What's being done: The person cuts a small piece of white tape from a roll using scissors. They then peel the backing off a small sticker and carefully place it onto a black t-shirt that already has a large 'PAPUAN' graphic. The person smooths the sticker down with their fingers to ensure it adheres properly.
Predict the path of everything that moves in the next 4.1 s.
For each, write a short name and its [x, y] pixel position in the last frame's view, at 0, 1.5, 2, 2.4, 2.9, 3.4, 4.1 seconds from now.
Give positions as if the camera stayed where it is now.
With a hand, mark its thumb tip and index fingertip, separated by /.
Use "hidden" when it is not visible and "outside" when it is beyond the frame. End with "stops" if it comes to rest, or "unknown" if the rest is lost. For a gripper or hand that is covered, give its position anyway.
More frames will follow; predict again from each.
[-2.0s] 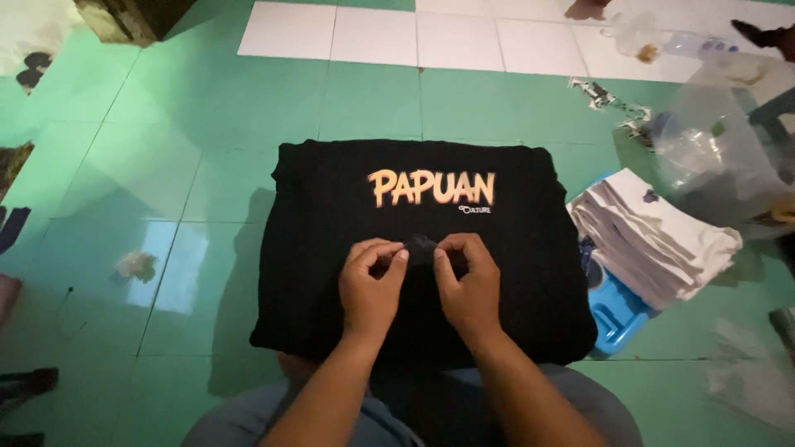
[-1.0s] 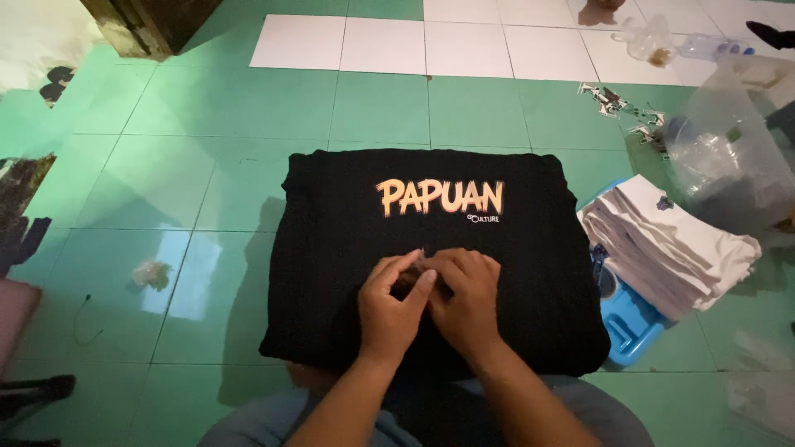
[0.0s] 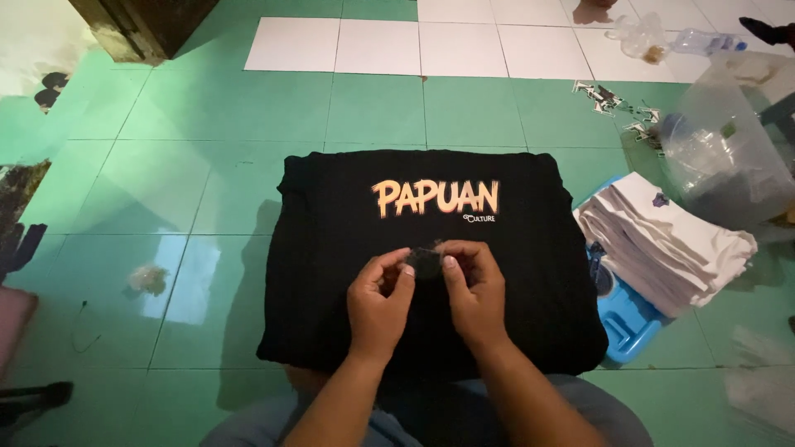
small piece of clear tape: [424, 261] [417, 254] [409, 253] [407, 256] [392, 252] [427, 266] [426, 263]
left hand: [409, 269]/[410, 252] [417, 272]/[409, 254] [418, 265]/[407, 253] [406, 264]/[403, 254] [380, 257]/[387, 243] [417, 271]/[422, 253] [404, 272]/[397, 249]
right hand: [446, 257]/[445, 251] [425, 262]/[428, 263] [415, 272]/[417, 270] [413, 276]/[412, 275] [418, 282]/[422, 257] [433, 261]/[431, 263] [435, 262]/[435, 258]

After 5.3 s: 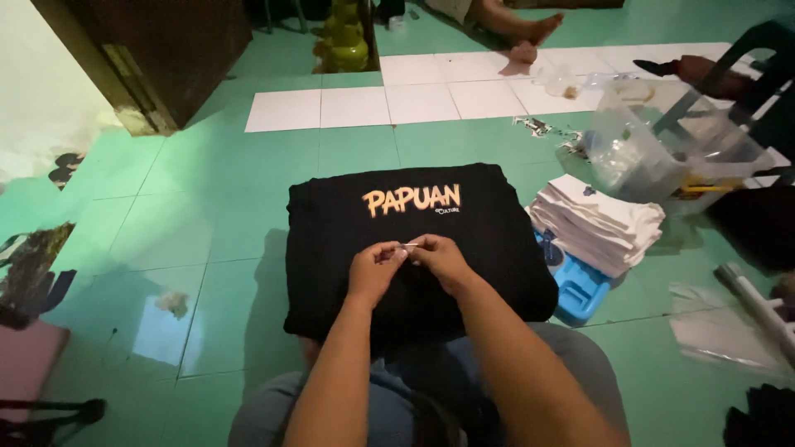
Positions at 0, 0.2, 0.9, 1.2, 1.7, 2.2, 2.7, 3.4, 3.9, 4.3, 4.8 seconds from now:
small piece of clear tape: [406, 247] [407, 230] [401, 267] [378, 179] [392, 182] [390, 196] [394, 190] [394, 187] [392, 187] [392, 192] [396, 176]
left hand: [406, 254]/[401, 245] [388, 259]/[357, 238] [381, 251]/[364, 224] [376, 250]/[357, 216] [386, 245]/[366, 209] [392, 246]/[375, 211] [395, 248]/[376, 208] [397, 249]/[376, 209] [396, 247]/[376, 207] [392, 228]/[374, 200] [386, 207]/[374, 184]
right hand: [405, 250]/[405, 245] [410, 234]/[412, 232] [407, 268]/[406, 269] [388, 182]/[383, 182] [399, 186]/[396, 188] [400, 207]/[391, 202] [403, 189]/[397, 189] [405, 198]/[396, 190] [400, 191]/[396, 192] [399, 203]/[392, 196] [401, 185]/[395, 181]

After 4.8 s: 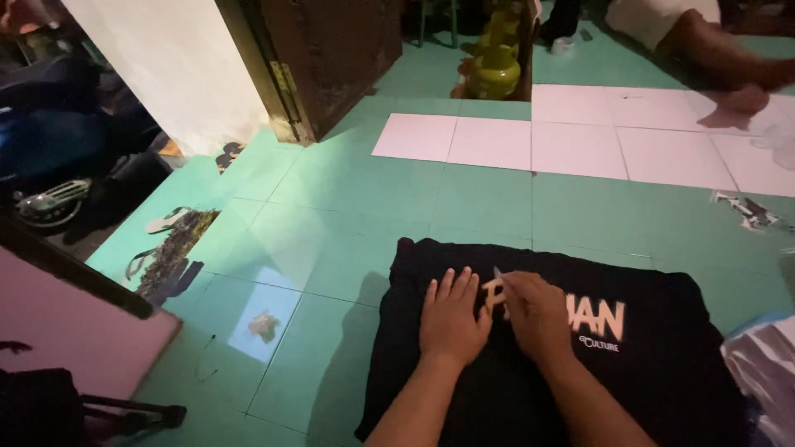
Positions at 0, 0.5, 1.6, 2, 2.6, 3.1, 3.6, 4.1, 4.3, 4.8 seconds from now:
small piece of clear tape: [498, 276] [493, 293] [493, 299] [508, 296] [510, 298] [514, 294] [507, 288] [498, 316] [506, 294] [499, 313]
left hand: [484, 308]/[474, 279] [487, 307]/[477, 282] [482, 301]/[471, 287] [486, 308]/[475, 280] [484, 311]/[473, 280] [473, 308]/[466, 280] [385, 283]/[341, 282] [393, 286]/[355, 276] [387, 287]/[351, 280] [426, 288]/[381, 264]
right hand: [503, 286]/[497, 281] [501, 299]/[494, 295] [499, 343]/[496, 331] [498, 345]/[511, 299] [494, 348]/[514, 297] [499, 343]/[523, 298] [492, 347]/[514, 297] [489, 352]/[491, 319] [489, 353]/[512, 295] [486, 350]/[493, 319]

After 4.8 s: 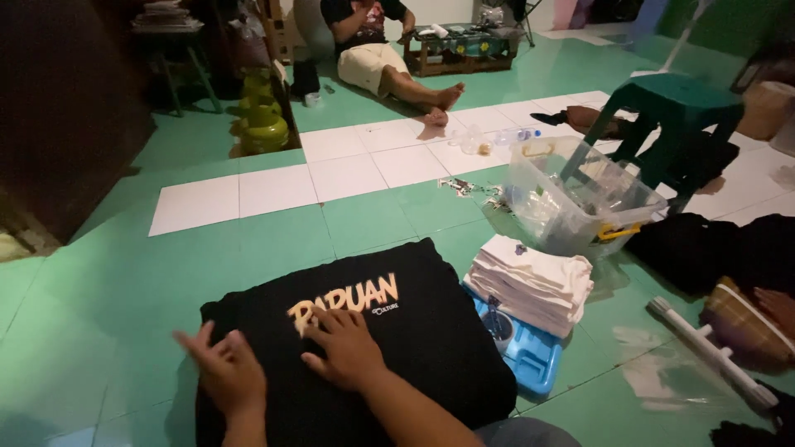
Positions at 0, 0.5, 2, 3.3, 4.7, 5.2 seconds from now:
small piece of clear tape: [304, 323] [298, 304] [302, 332] [305, 325] [307, 310] [306, 301]
left hand: [229, 333]/[170, 333] [296, 339]/[286, 316] stops
right hand: [303, 358]/[303, 331] [307, 356]/[305, 303] [305, 364]/[301, 336] [308, 359]/[303, 332] [313, 317]/[318, 323] [314, 316]/[306, 296]

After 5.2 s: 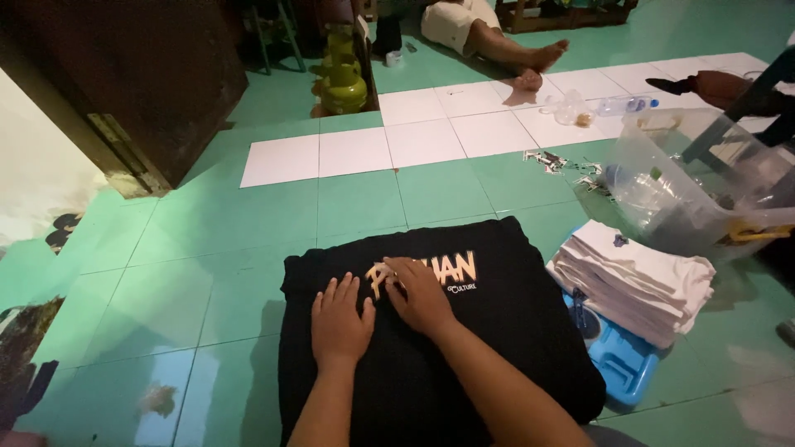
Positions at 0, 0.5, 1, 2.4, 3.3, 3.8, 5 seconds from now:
small piece of clear tape: [381, 268] [385, 256] [378, 272] [374, 276] [372, 272] [386, 249] [370, 277]
right hand: [388, 285]/[382, 263] [388, 284]/[387, 253] [376, 298]/[377, 274] [376, 299]/[370, 277] [376, 304]/[371, 276] [380, 294]/[381, 252] [374, 308]/[367, 292]

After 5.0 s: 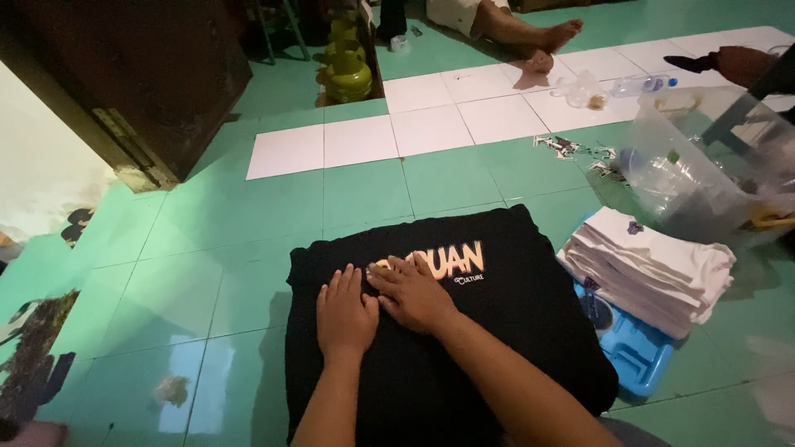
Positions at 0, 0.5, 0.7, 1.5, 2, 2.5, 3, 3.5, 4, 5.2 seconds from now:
small piece of clear tape: [374, 269] [391, 240] [377, 279] [380, 287] [380, 268] [403, 257] [402, 243] [399, 259] [401, 260] [398, 270]
right hand: [379, 300]/[371, 284] [392, 281]/[387, 242] [379, 304]/[374, 288] [377, 305]/[377, 294] [382, 295]/[380, 276] [396, 281]/[399, 263] [397, 280]/[396, 248] [394, 281]/[394, 266] [395, 282]/[395, 265] [393, 303]/[392, 277]

